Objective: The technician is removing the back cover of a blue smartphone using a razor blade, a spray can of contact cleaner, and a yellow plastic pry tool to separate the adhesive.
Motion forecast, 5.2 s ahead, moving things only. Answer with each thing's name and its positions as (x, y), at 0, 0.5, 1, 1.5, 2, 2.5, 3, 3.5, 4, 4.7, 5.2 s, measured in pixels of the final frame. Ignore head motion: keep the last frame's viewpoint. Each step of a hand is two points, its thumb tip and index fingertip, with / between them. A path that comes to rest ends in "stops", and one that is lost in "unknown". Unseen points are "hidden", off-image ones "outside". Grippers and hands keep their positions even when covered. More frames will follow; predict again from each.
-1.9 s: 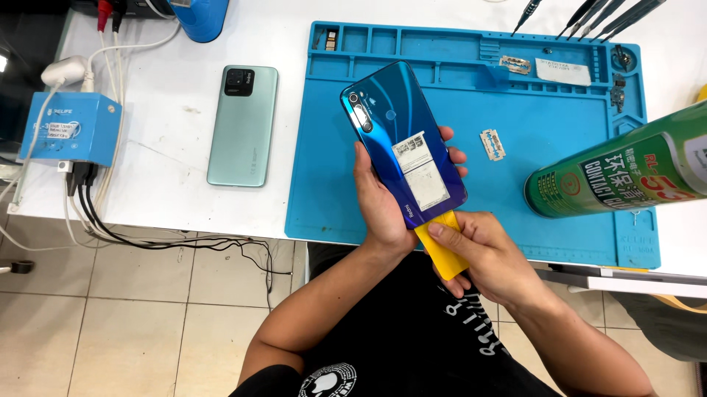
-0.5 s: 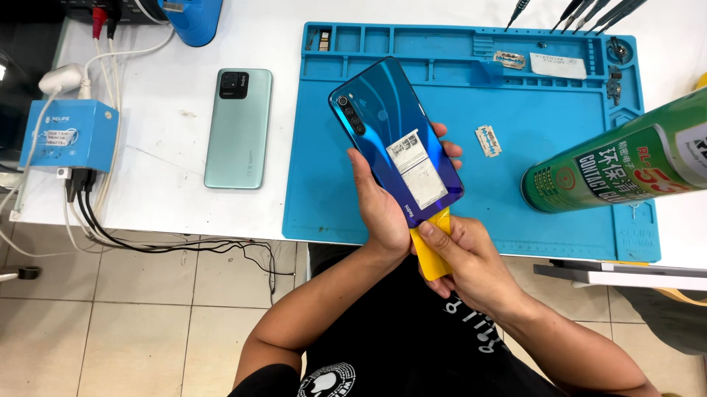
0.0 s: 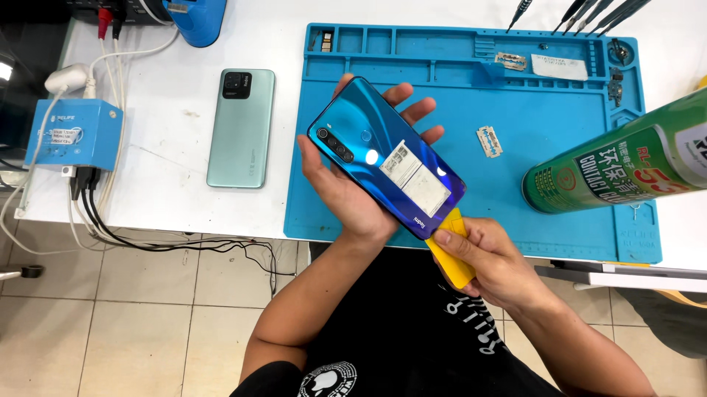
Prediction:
blue smartphone: (387, 158) (377, 160) (373, 163) (366, 165) (373, 165) (368, 167) (370, 168) (371, 176) (368, 174) (367, 175) (362, 177)
yellow plastic pry card: (452, 249) (442, 250) (440, 249) (436, 248) (444, 251) (442, 249) (442, 246) (444, 243) (442, 241) (440, 241) (432, 243)
left hand: (300, 138)/(354, 79) (293, 154)/(341, 83) (287, 173)/(323, 93) (279, 182)/(309, 102) (284, 184)/(320, 100) (279, 191)/(304, 106) (283, 199)/(309, 108) (289, 228)/(302, 128) (287, 225)/(297, 125) (285, 227)/(291, 128) (278, 222)/(288, 130)
right hand: (438, 234)/(437, 256) (428, 234)/(425, 262) (430, 230)/(420, 258) (426, 230)/(414, 256) (432, 235)/(425, 266) (428, 233)/(426, 264) (430, 232)/(426, 265) (431, 229)/(427, 262) (430, 225)/(428, 261) (426, 227)/(426, 262) (415, 231)/(420, 266)

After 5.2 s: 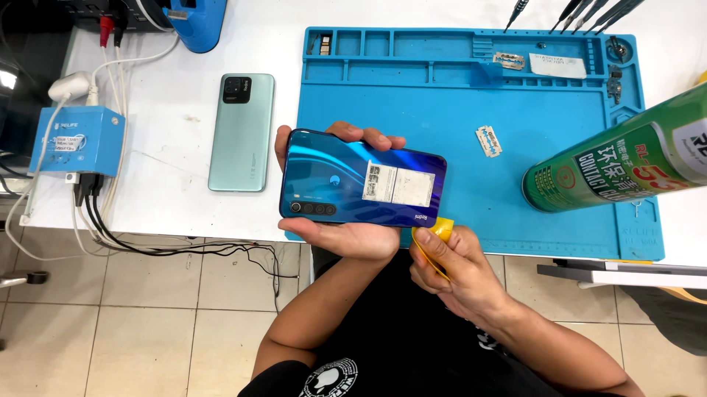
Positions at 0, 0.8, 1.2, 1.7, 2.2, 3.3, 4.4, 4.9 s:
blue smartphone: (363, 179) (367, 182) (412, 159) (412, 164) stops
yellow plastic pry card: (434, 244) (434, 243) (476, 217) (486, 205) (484, 205) (480, 210) (477, 218) (473, 214)
left hand: (280, 226)/(289, 134) (291, 233)/(286, 142) (312, 159)/(352, 131) (340, 154)/(356, 150) (344, 164)/(359, 162) stops
right hand: (418, 232)/(423, 267) (420, 224)/(414, 257) (475, 192)/(454, 206) (474, 187)/(463, 220) (467, 185)/(461, 219) (460, 196)/(466, 232) (455, 203)/(458, 233) (457, 194)/(444, 218)

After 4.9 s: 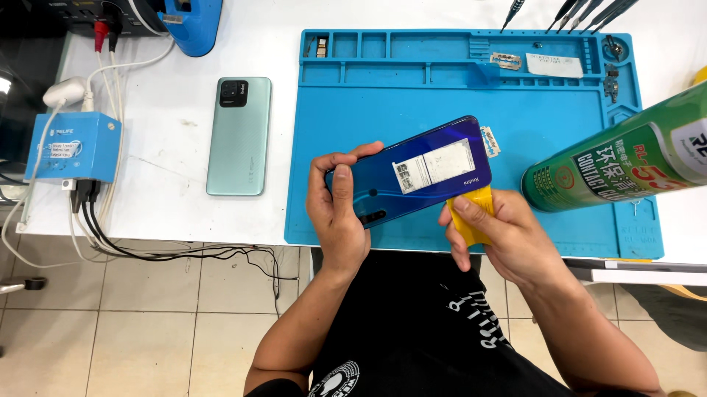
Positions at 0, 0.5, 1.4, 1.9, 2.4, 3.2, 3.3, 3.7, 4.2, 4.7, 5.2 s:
blue smartphone: (408, 171) (409, 173) (411, 175) (408, 172) (412, 175) (408, 175) (411, 175) (412, 175) (408, 164) (437, 155) (427, 167)
yellow plastic pry card: (472, 216) (474, 216) (469, 220) (461, 218) (465, 223) (456, 224) (460, 223) (451, 235) (490, 194) (498, 140) (474, 145)
left hand: (340, 166)/(353, 164) (340, 169)/(354, 166) (345, 168)/(361, 166) (343, 168)/(357, 164) (347, 165)/(364, 164) (343, 165)/(361, 163) (346, 166)/(364, 164) (345, 166)/(360, 166) (339, 175)/(339, 166) (406, 192)/(386, 146) (442, 154)/(434, 116)
right hand: (455, 196)/(443, 221) (455, 198)/(454, 230) (449, 206)/(454, 238) (440, 198)/(440, 231) (442, 208)/(445, 238) (432, 206)/(435, 239) (436, 208)/(441, 239) (429, 227)/(436, 256) (489, 178)/(448, 184) (482, 118)/(464, 144) (456, 146)/(461, 174)

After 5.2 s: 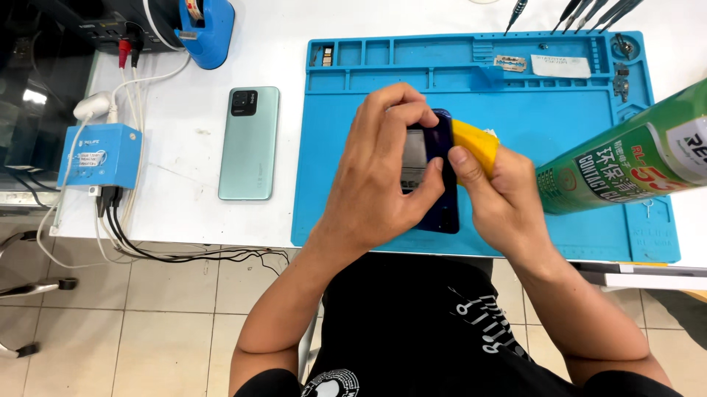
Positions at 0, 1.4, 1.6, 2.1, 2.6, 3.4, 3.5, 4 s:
blue smartphone: (423, 171) (409, 169) (409, 169) (414, 170) (413, 170) (389, 199) (390, 202) (388, 205)
yellow plastic pry card: (474, 149) (454, 151) (455, 151) (466, 160) (474, 162) (453, 191) (453, 193) (449, 198)
left hand: (438, 159)/(428, 122) (411, 119)/(382, 118) (416, 120)/(387, 118) (432, 122)/(404, 117) (426, 131)/(410, 108) (354, 132)/(420, 125) (362, 136)/(422, 131) (369, 136)/(425, 140)
right hand: (456, 150)/(462, 178) (438, 141)/(443, 147) (437, 142)/(440, 145) (448, 152)/(461, 163) (455, 161)/(468, 170) (427, 187)/(433, 212) (425, 190)/(439, 218) (419, 199)/(423, 223)

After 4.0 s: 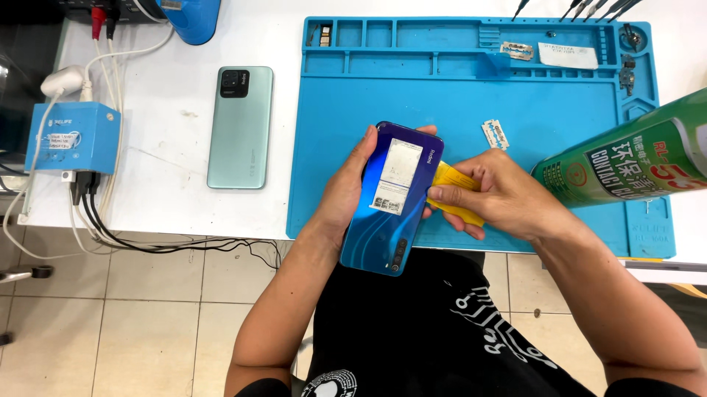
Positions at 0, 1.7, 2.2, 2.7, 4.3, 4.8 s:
yellow plastic pry card: (456, 192) (451, 168) (447, 166) (446, 163) (445, 161) (449, 155)
green contact cleaner spray can: (630, 159) (632, 160) (616, 237) (581, 256) hidden (647, 166)
left hand: (373, 124)/(431, 130) (338, 129)/(400, 116) (335, 137)/(393, 117) (333, 137)/(390, 118) (334, 135)/(390, 116) (341, 131)/(391, 111)
right hand: (425, 192)/(427, 218) (701, 152)/(691, 152) (554, 268)/(619, 159) (526, 261)/(561, 180) unknown

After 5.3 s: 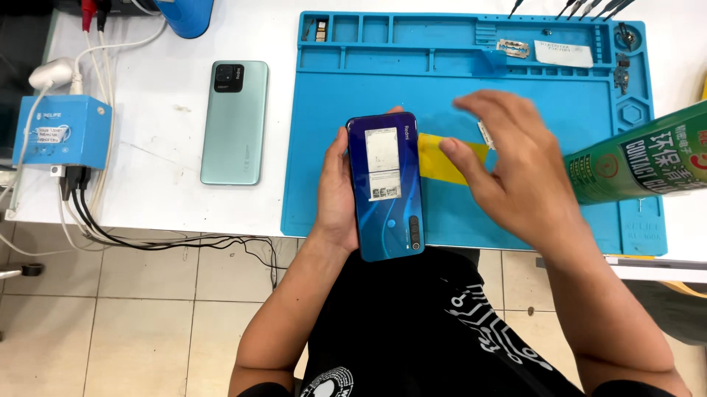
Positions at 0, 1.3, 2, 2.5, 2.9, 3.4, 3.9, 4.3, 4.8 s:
yellow plastic pry card: (452, 160) (445, 181) (449, 186) (447, 196) (448, 197) (444, 203) (439, 203) (441, 204) (439, 211)
left hand: (345, 126)/(398, 112) (351, 125)/(407, 125) (357, 124)/(414, 126) stops
right hand: (445, 147)/(457, 113) (416, 178)/(434, 202) (422, 187)/(434, 207) (417, 196)/(431, 217) (421, 200)/(436, 219) (413, 203)/(432, 227) (414, 201)/(420, 225) (412, 203)/(436, 226) (408, 208)/(428, 231)

